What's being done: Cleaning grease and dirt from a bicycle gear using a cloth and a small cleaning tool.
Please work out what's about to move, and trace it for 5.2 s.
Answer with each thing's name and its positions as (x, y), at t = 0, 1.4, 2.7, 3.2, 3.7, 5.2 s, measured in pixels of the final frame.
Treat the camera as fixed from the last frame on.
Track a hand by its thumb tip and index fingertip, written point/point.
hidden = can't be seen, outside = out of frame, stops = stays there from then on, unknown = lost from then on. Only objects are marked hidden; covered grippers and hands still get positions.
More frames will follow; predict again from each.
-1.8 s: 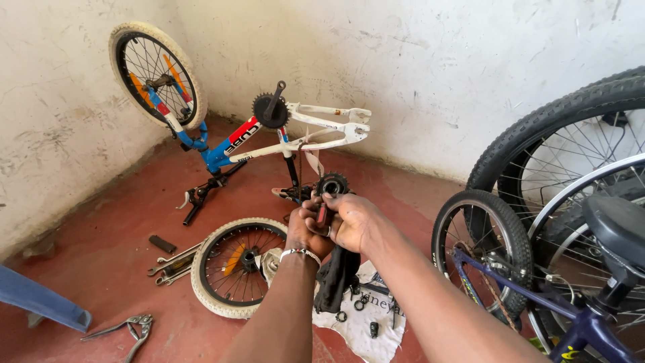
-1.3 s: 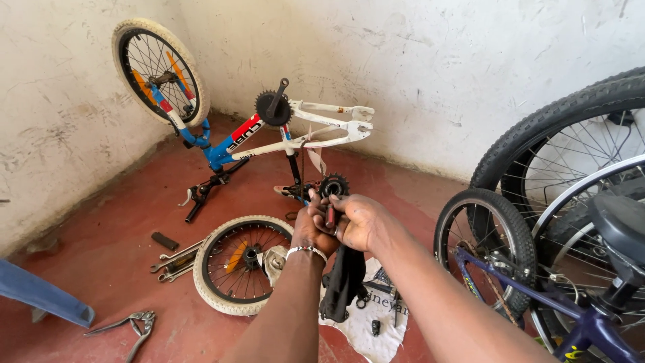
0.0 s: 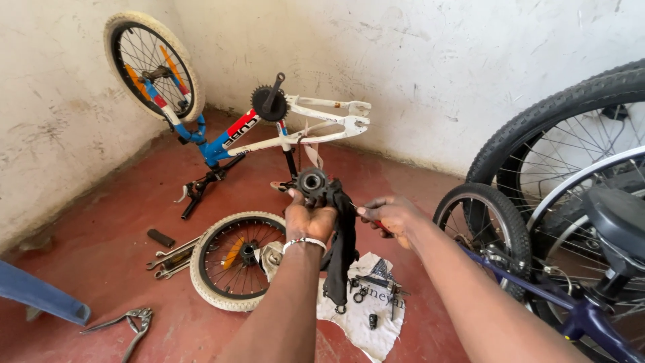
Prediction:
metal bicycle sprocket: (312, 183) (338, 197) (307, 198) (314, 188) (328, 195) (322, 195)
black cleaning cloth: (341, 245) (350, 247) (329, 251) (336, 247) (338, 247) (327, 257)
small red-handled screwdriver: (373, 220) (391, 207) (357, 195) (344, 186) (343, 188) hidden
left hand: (290, 186)/(308, 186) (319, 176)/(345, 191) (286, 179)/(305, 186) (296, 170)/(312, 183) (307, 179)/(322, 190) (302, 181)/(316, 188)
right hand: (362, 215)/(364, 213) (377, 188)/(381, 194) (351, 201)/(353, 195) (324, 201)/(322, 194) (336, 196)/(339, 190) (333, 202)/(340, 208)

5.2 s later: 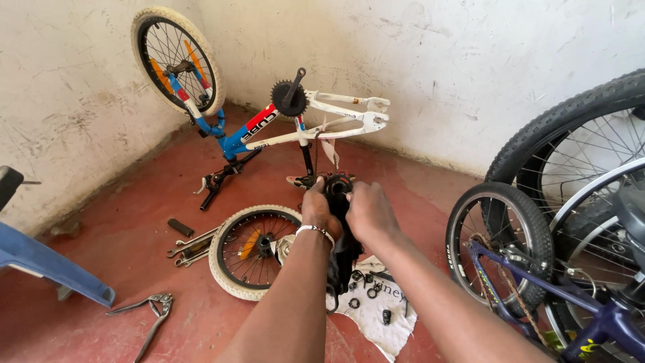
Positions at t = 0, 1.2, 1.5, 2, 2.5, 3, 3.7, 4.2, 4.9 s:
metal bicycle sprocket: (339, 189) (339, 195) (333, 191) (341, 194) (337, 201) (324, 190) (326, 194) (331, 198) (344, 205)
black cleaning cloth: (343, 250) (346, 251) (342, 255) (343, 261) (346, 256) (336, 243) (334, 261) (341, 265) (349, 263)
left hand: (319, 174)/(333, 181) (326, 183)/(332, 188) (319, 185)/(327, 189) (333, 190)/(340, 195) (328, 188)/(332, 193) (313, 184)/(319, 189) (316, 186)/(323, 188) (320, 190)/(328, 194) (335, 197)/(340, 202)
right hand: (351, 195)/(357, 202) (358, 197)/(359, 202) (349, 203)/(349, 206) (350, 203)/(354, 206) (351, 205)/(347, 208) (347, 203)/(342, 205) (347, 219)/(342, 207) (344, 213)/(344, 216) (352, 217)/(362, 208)

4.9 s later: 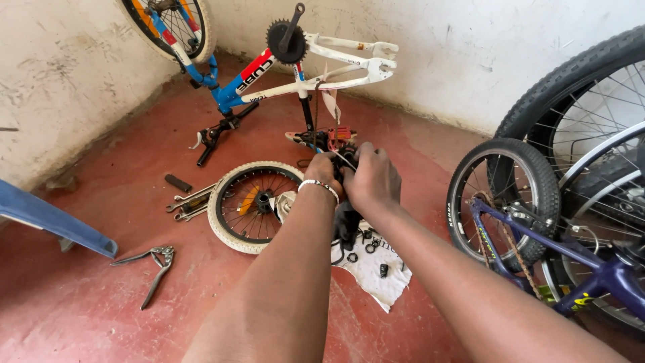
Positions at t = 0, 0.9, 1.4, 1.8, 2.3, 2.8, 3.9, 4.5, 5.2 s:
metal bicycle sprocket: (342, 161) (352, 154) (354, 145) (350, 146) (349, 146) (352, 142) (352, 171) (326, 155) (308, 159)
black cleaning cloth: (346, 220) (349, 210) (349, 203) (352, 201) (348, 199) (354, 205) (372, 165) (349, 169) (343, 178)
small red-handled screwdriver: (348, 165) (375, 150) (382, 146) (376, 145) (376, 149) (378, 146) (400, 141) (398, 172) (398, 149)
left hand: (333, 152)/(337, 158) (338, 140)/(348, 147) (339, 142)/(340, 150) (345, 129)/(339, 143) (345, 130)/(341, 130) (365, 132)/(343, 129) (368, 156)/(370, 152) (331, 122)/(332, 133) (310, 136)/(304, 145)
right hand: (349, 170)/(360, 162) (357, 153)/(368, 162) (356, 147)/(367, 154) (357, 149)/(361, 147) (363, 148)/(371, 138) (367, 148)/(370, 143) (391, 115)/(394, 121) (372, 160)/(375, 163) (369, 142)/(376, 144)

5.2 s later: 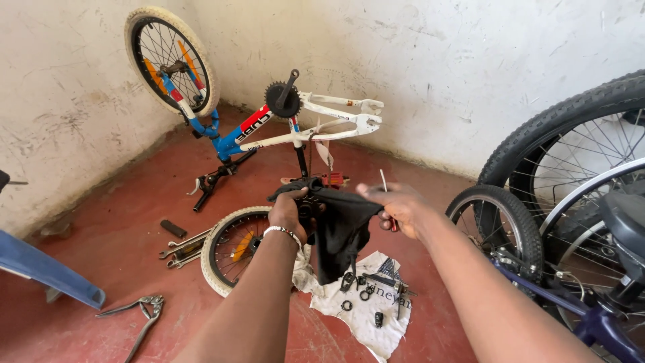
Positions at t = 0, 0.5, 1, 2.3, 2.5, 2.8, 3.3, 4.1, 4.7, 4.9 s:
metal bicycle sprocket: (305, 209) (295, 198) (322, 192) (333, 196) (326, 192) (321, 194) (328, 195) (342, 194) (330, 194) (321, 194)
black cleaning cloth: (338, 227) (344, 238) (333, 247) (348, 258) (354, 255) (341, 245) (344, 257) (349, 268) (341, 259) (344, 261)
small red-handled screwdriver: (388, 200) (365, 180) (343, 183) (348, 191) (346, 193) (346, 188) (341, 198) (343, 199) (344, 200) (338, 202)
left hand: (307, 188)/(302, 195) (268, 183)/(296, 184) (296, 172)/(332, 183) (313, 177)/(346, 185) (307, 173)/(340, 181) (296, 180)/(326, 183) (307, 177)/(334, 183) (335, 179)/(344, 187) (318, 180)/(331, 181) (312, 186)/(323, 184)
right hand: (360, 194)/(368, 194) (340, 186)/(346, 190) (335, 202)/(336, 186) (342, 196)/(346, 188) (342, 197)/(341, 191) (347, 188)/(343, 186) (347, 194)/(354, 210) (351, 197)/(353, 199) (346, 200)/(342, 202) (350, 195)/(353, 214)

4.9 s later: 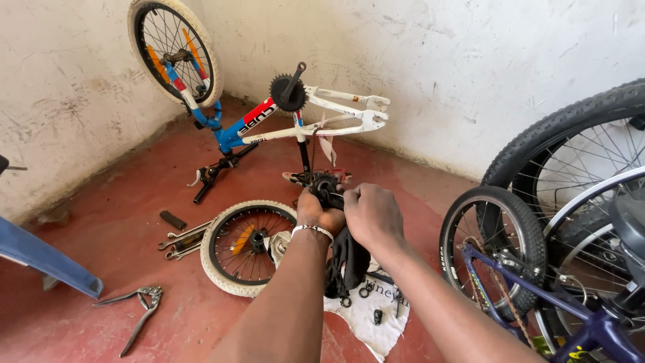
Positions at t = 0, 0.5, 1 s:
black cleaning cloth: (346, 256) (333, 259) (333, 265)
right hand: (356, 190)/(358, 209) (340, 207)/(336, 196) (328, 207)/(340, 205)

